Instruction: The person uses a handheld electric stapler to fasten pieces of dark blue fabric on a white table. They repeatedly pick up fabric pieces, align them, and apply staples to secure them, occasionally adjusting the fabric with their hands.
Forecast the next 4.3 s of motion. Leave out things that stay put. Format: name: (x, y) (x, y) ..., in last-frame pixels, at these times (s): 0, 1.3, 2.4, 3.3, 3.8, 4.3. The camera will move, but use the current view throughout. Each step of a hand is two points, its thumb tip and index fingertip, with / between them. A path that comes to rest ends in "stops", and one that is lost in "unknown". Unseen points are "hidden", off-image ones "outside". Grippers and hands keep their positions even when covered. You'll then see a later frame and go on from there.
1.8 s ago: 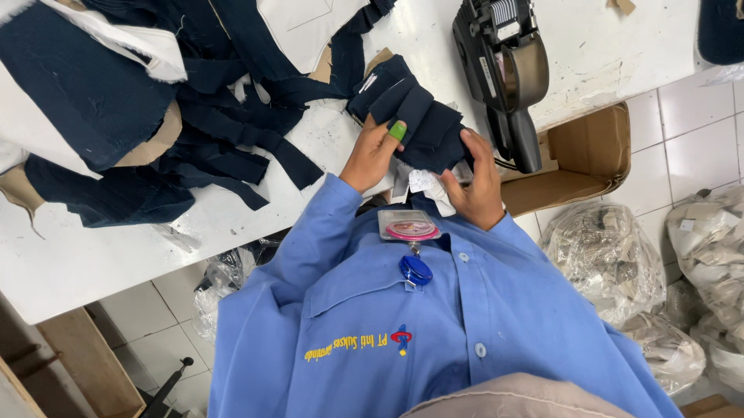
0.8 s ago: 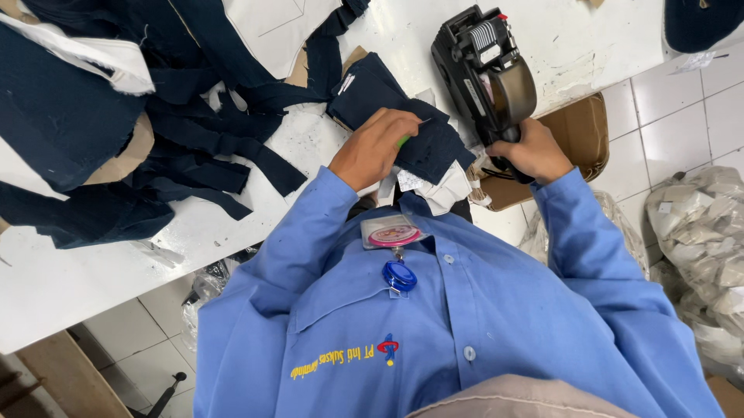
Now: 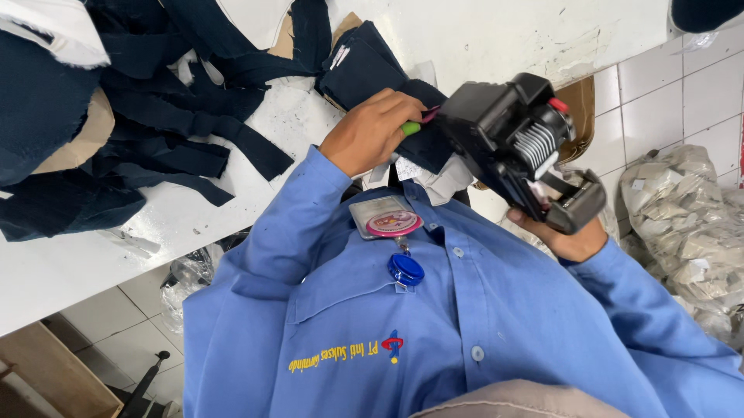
black handheld label gun: (520, 149) (531, 162) (498, 157) (516, 173) (512, 173) (504, 171)
left hand: (404, 132)/(420, 128) (417, 133)/(419, 128) (418, 127)/(435, 121) (423, 138)/(431, 134) (420, 151)/(431, 138) (419, 138)/(436, 129)
right hand: (510, 215)/(514, 202) (523, 221)/(530, 203) (495, 221)/(514, 193) (508, 228)/(519, 210) (510, 233)/(514, 200) (507, 228)/(514, 208)

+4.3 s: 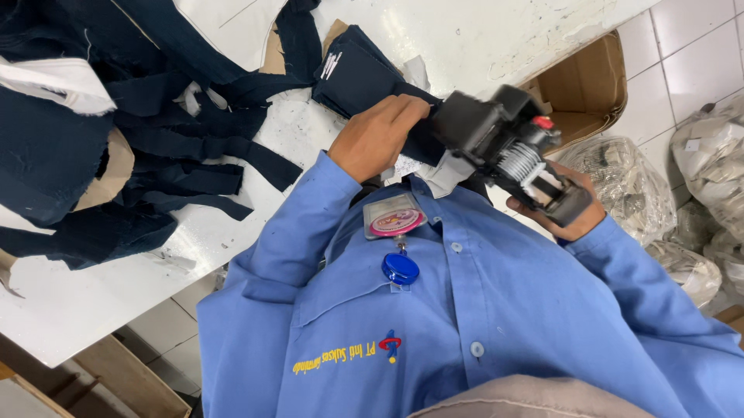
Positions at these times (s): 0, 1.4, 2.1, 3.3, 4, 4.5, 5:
black handheld label gun: (509, 151) (517, 149) (527, 149) (527, 51) (509, 79) (514, 153) (521, 152)
small bundle of navy fabric pieces: (378, 93) (382, 96) (388, 95) (410, 98) (408, 101) (400, 94) (396, 95)
left hand: (412, 130)/(426, 120) (420, 156)/(432, 125) (420, 136)/(432, 118) (431, 148)/(435, 143) (428, 150)/(431, 139) (408, 135)/(432, 126) (429, 162)/(438, 135)
right hand: (520, 209)/(525, 188) (526, 209)/(534, 164) (537, 193)/(555, 151) (470, 119)/(465, 120) (506, 166)/(518, 146) (524, 223)/(531, 173) (533, 212)/(537, 178)

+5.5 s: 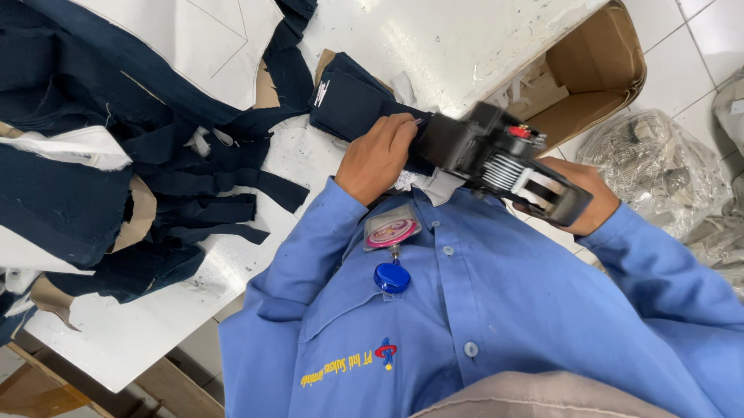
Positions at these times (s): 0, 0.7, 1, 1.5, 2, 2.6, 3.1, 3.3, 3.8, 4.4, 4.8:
black handheld label gun: (502, 160) (537, 151) (531, 154) (518, 167) (536, 148) (527, 158) (528, 155) (510, 162) (514, 158) (511, 164) (522, 169)
left hand: (399, 144)/(413, 134) (411, 167)/(425, 145) (415, 152)/(415, 150) (418, 150)/(435, 147) (418, 166)/(410, 165) (412, 155)/(413, 153) (423, 165)/(420, 159) (395, 156)/(421, 140) (420, 175)/(428, 147) (414, 168)/(430, 152) (423, 175)/(431, 151)
right hand: (519, 216)/(524, 179) (539, 209)/(550, 179) (531, 209)/(539, 181) (515, 213)/(520, 199) (536, 205)/(544, 189) (532, 215)/(537, 195) (540, 218)/(537, 190) (522, 223)/(527, 191) (532, 214)/(536, 184) (533, 224)/(530, 202) (534, 226)/(539, 202)

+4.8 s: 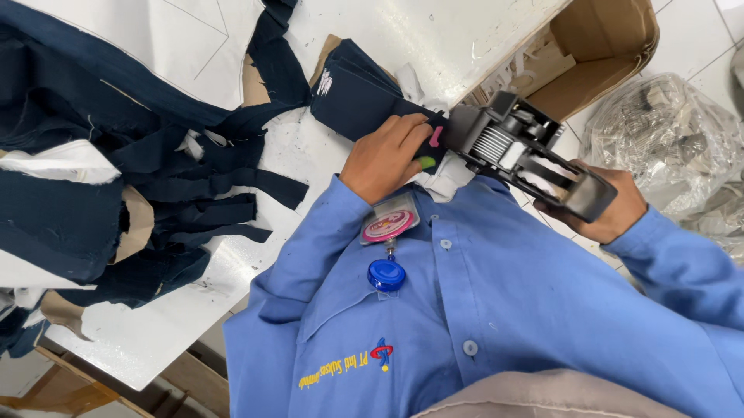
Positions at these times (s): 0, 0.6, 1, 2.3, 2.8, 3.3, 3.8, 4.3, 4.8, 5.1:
black handheld label gun: (523, 151) (525, 164) (527, 162) outside stops
small bundle of navy fabric pieces: (374, 104) (377, 108) (380, 106) (379, 63) (377, 66) (373, 68) (375, 67) (376, 70) (371, 69) (370, 68)
left hand: (419, 164)/(425, 138) (415, 165)/(431, 142) (426, 166)/(433, 143) (416, 85)/(408, 81) (413, 90)/(408, 89) (422, 101)/(417, 92) (417, 106)/(417, 97) (398, 96)/(408, 81) (414, 105)/(424, 96) (409, 122)/(418, 112)
right hand: (537, 211)/(542, 185) (542, 218)/(530, 198) (539, 220)/(534, 188) (438, 83)/(437, 70) (428, 94)/(432, 80) (433, 87)/(433, 84) (419, 93)/(419, 85) (454, 64)/(451, 71) (428, 87)/(432, 84) (443, 86)/(462, 35)

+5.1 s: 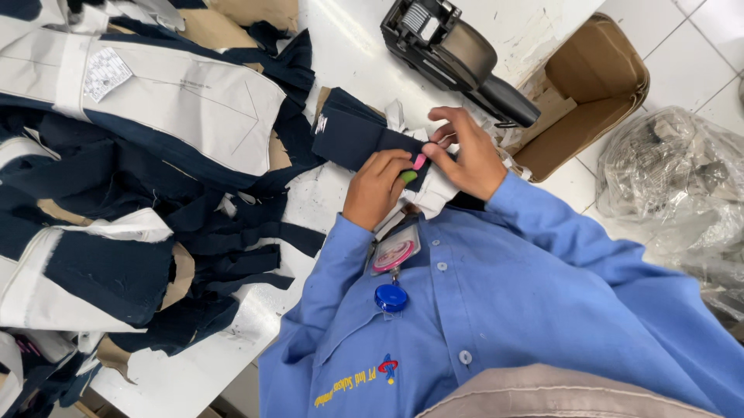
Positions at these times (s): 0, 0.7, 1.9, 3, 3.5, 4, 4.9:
black handheld label gun: (453, 53) (500, 125) (478, 174) (501, 177) (490, 185) (511, 189) (485, 188)
left hand: (408, 179)/(414, 172) (398, 178)/(406, 168) (397, 179)/(408, 169) (410, 189)/(415, 172) (408, 184)/(417, 168) (403, 186)/(409, 182) (390, 198)/(412, 174)
right hand: (431, 151)/(442, 113) (517, 186)/(523, 150) (517, 226)/(507, 194) (526, 231)/(517, 197) (521, 241)/(519, 210) (522, 244)/(532, 231) (514, 245)/(518, 222)

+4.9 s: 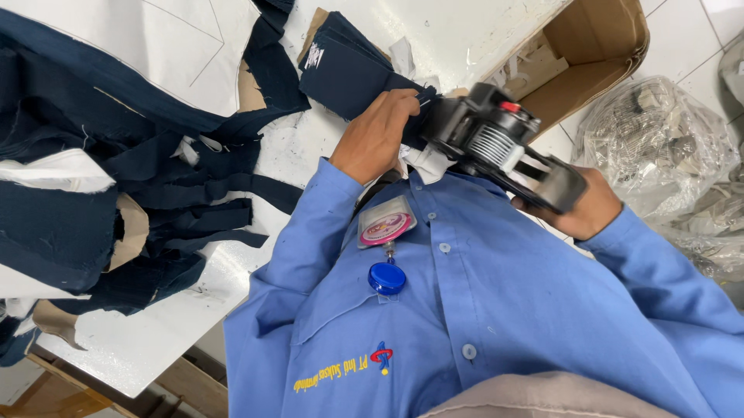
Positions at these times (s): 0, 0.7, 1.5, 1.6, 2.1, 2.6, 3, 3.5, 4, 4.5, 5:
black handheld label gun: (500, 142) outside outside outside (442, 10) outside outside outside (534, 31) (577, 87) (518, 93)
small bundle of navy fabric pieces: (367, 81) (378, 93) outside outside outside outside outside outside outside outside hidden
long navy fabric bundle with white pattern paper: (142, 33) (142, 33) (142, 33) (142, 33) (142, 33) outside outside (324, 11) outside outside (365, 1)
left hand: (385, 149)/(414, 120) (333, 84)/(327, 81) (330, 157)/(315, 142) (331, 155)/(315, 139) (130, 50)/(29, 61) outside (383, 102)/(335, 26) (373, 129)/(360, 89) (455, 74)/(451, 11) (469, 69)/(456, 29) (491, 132)/(480, 148)
right hand: (519, 209)/(525, 183) (433, 144)/(461, 48) outside outside (486, 96)/(520, 24) (527, 12)/outside (525, 16)/outside (521, 83)/(550, 28) (579, 24)/(494, 66) (591, 112)/(533, 86) (528, 108)/(488, 103)

